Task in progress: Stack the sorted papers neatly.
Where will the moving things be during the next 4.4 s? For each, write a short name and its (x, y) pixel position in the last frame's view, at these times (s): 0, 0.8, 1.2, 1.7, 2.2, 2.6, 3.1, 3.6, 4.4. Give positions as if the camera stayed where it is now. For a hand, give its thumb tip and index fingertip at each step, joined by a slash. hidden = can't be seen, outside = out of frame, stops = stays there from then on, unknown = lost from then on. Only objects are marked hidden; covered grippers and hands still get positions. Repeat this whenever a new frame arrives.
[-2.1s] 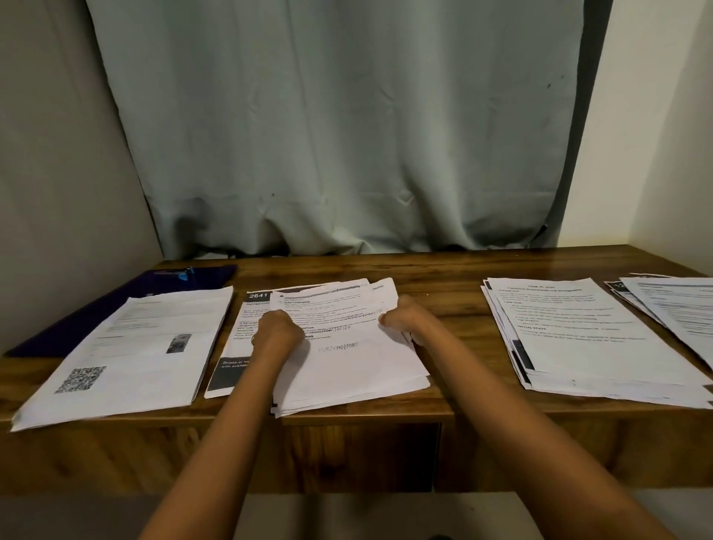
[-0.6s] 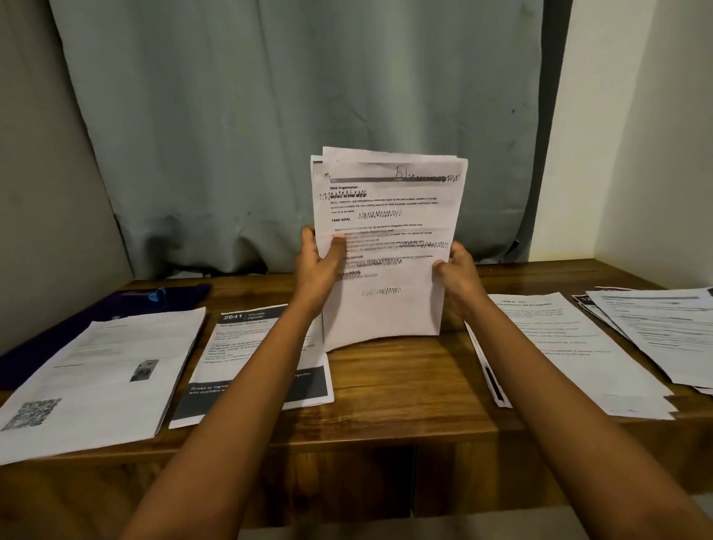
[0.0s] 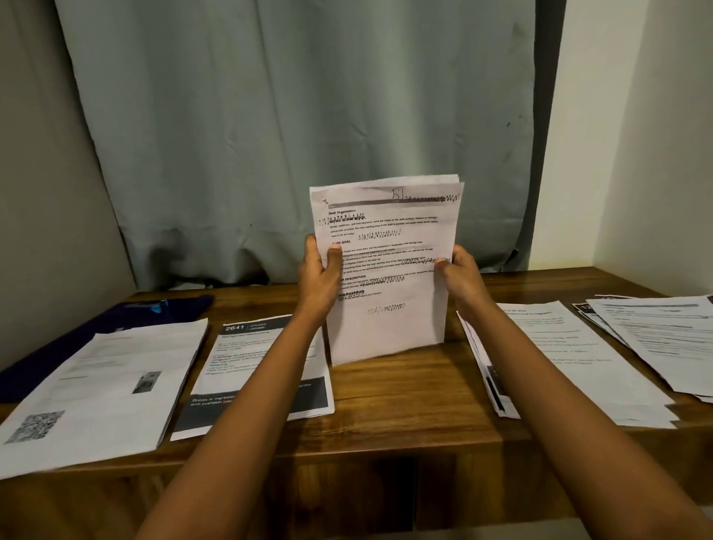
paper stack with scribbled top page: (385, 271) (384, 274) (392, 322) (392, 364) stops
left hand: (338, 244)/(333, 240) (338, 291)/(331, 285) (344, 320)/(336, 309) (343, 367)/(332, 344) (390, 361)/(376, 341) (380, 354)/(371, 345) (387, 333)/(378, 318) (378, 327)/(373, 313) (377, 326)/(353, 311)
right hand: (437, 255)/(428, 246) (436, 291)/(430, 286) (443, 320)/(447, 325) (452, 350)/(455, 344) (395, 357)/(401, 336) (401, 345)/(410, 327) (396, 344)/(400, 331) (390, 327)/(399, 311) (396, 322)/(419, 306)

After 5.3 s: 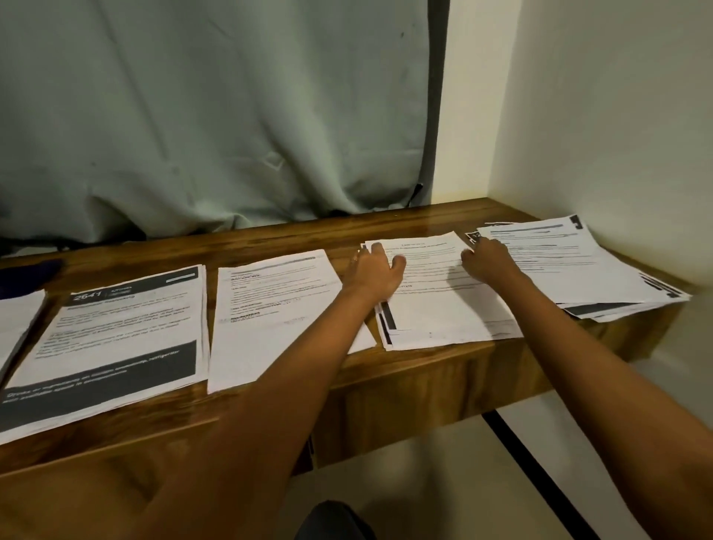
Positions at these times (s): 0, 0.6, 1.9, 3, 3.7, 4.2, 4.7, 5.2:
plain text sheet: (435, 283) (436, 283) (399, 279) (349, 293) (356, 296) (363, 300) (373, 343) (373, 343)
dark-banded sheet numbered 3638: hidden hidden hidden (431, 274) (433, 281) (436, 277) (489, 154) (373, 291)
left hand: (402, 254)/(380, 244) (399, 283)/(388, 268) (357, 271)/(347, 260) (292, 291)/(292, 279) (316, 294)/(297, 270) (315, 304)/(312, 269) (327, 307)/(341, 298) (323, 265)/(312, 265)
right hand: (468, 250)/(474, 245) (478, 284)/(487, 276) (462, 282)/(455, 276) (433, 292)/(433, 287) (443, 291)/(468, 285) (474, 271)/(480, 271) (569, 169)/(574, 164) (436, 284)/(435, 278)

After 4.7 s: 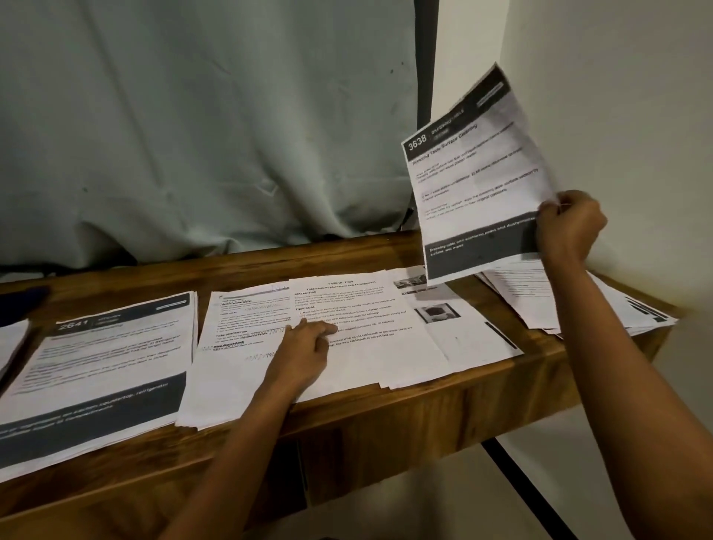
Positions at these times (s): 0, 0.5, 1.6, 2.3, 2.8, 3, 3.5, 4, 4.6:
dark-banded sheet numbered 3638: (479, 184) (368, 318) (359, 327) (302, 291) (265, 289) (281, 289) (292, 309) (306, 332) (324, 320)
sheet with photos and QR code: (451, 321) (451, 321) (447, 316) (478, 253) (422, 277) (410, 288) (393, 294) (371, 312) (380, 291)
left hand: (322, 335)/(336, 325) (318, 294)/(307, 292) (327, 339)/(310, 305) (252, 309)/(243, 273) (213, 315)/(201, 282) (228, 315)/(218, 283) (244, 324)/(240, 298) (261, 338)/(235, 306) (283, 323)/(254, 288)
right hand: (556, 200)/(560, 195) (431, 310)/(430, 304) (474, 310)/(483, 303) (541, 236)/(541, 229) (477, 257)/(478, 252) (457, 271)/(458, 267) (428, 286)/(431, 285) (364, 317)/(379, 319) (378, 306)/(386, 300)

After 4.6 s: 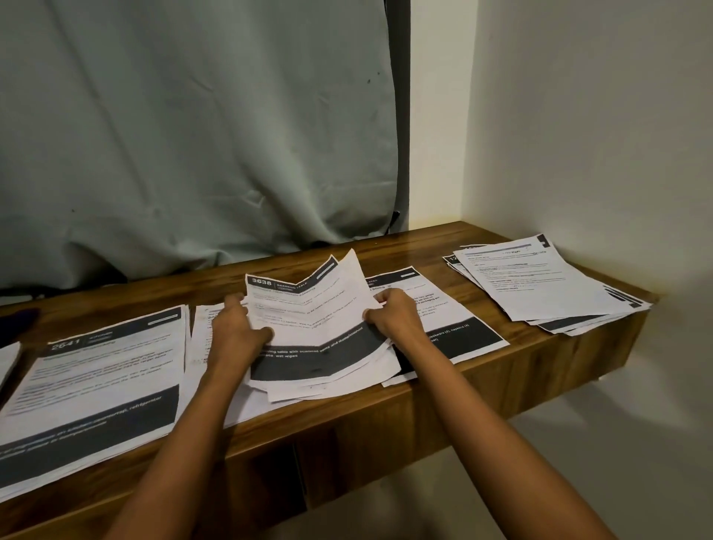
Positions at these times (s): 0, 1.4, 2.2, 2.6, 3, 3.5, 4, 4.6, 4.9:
dark-banded sheet numbered 3638: (314, 325) (319, 328) (355, 310) (362, 319) (362, 312) (369, 315) (349, 296) (324, 328) (326, 326)
dark-banded sheet with bold text: (437, 317) (437, 317) (425, 295) (433, 301) (435, 287) (425, 283) (396, 241) (409, 342) (412, 341)
left hand: (274, 330)/(244, 298) (284, 333)/(267, 323) (318, 320)/(309, 305) (327, 323)/(316, 310) (330, 321)/(320, 305) (344, 315)/(328, 301) (316, 298)/(296, 288) (288, 327)/(273, 313) (290, 326)/(278, 315)
right hand: (367, 309)/(374, 302) (402, 305)/(404, 312) (429, 301)/(439, 298) (468, 308)/(474, 297) (460, 290)/(460, 292) (422, 312)/(441, 306) (406, 301)/(410, 293) (420, 320)/(455, 302) (441, 316)/(465, 300)

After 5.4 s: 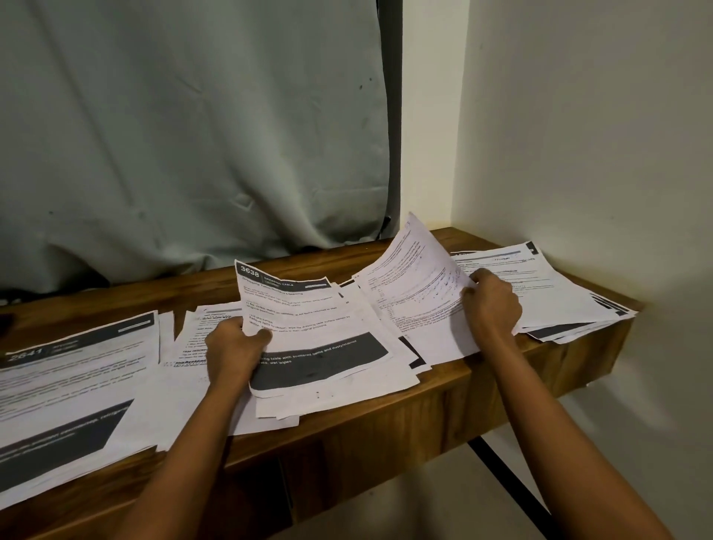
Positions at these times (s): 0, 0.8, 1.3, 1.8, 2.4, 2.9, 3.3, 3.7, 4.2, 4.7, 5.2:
plain text sheet: hidden (370, 342) (364, 357) hidden hidden hidden hidden hidden hidden hidden hidden
dark-banded sheet numbered 3638: (308, 328) (267, 339) (261, 343) (250, 331) (292, 334) (327, 330) (340, 328) (346, 257) (372, 238) (377, 223) (380, 236)
sheet with photos and QR code: hidden (332, 328) (329, 330) (311, 306) (335, 307) hidden hidden hidden hidden hidden hidden
sheet with blue handwriting: (423, 292) (433, 256) (412, 298) (395, 314) (377, 323) (374, 299) (383, 297) (407, 213) hidden hidden hidden
left hand: (266, 325)/(255, 324) (224, 341)/(214, 341) (220, 349)/(207, 343) (210, 349)/(192, 348) (256, 337)/(238, 323) (305, 331)/(261, 313) (312, 328)/(273, 311) (314, 269)/(301, 253) (327, 225)/(312, 222) (329, 230)/(325, 226) (335, 215)/(323, 213)
right hand: (476, 286)/(476, 281) (488, 256)/(496, 248) (460, 288)/(469, 281) (443, 300)/(449, 303) (395, 313)/(398, 325) (376, 320)/(395, 314) (395, 323)/(406, 319) (417, 271)/(418, 261) (415, 253)/(424, 236) (428, 238)/(427, 224) (430, 219)/(437, 210)

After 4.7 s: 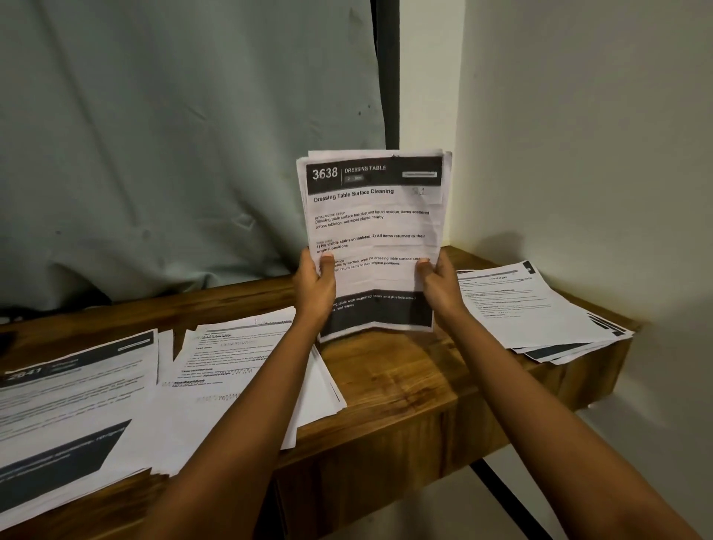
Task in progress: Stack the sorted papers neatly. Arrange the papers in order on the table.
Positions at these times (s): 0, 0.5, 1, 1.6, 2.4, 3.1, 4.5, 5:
dark-banded sheet numbered 3638: (374, 245) (377, 257) (384, 242) (394, 311) (392, 338) (390, 362) (404, 365) (404, 365)
left hand: (327, 252)/(323, 247) (332, 237)/(322, 235) (335, 233)/(330, 231) (349, 303)/(335, 300) (313, 283)/(318, 285) (311, 290)/(327, 291) (317, 292)/(323, 288) (318, 294)/(326, 285)
right hand: (424, 259)/(423, 245) (426, 241)/(433, 232) (442, 229)/(434, 224) (444, 285)/(440, 281) (446, 320)/(438, 304) (381, 297)/(387, 276) (320, 309)/(323, 286) (327, 305)/(327, 284)

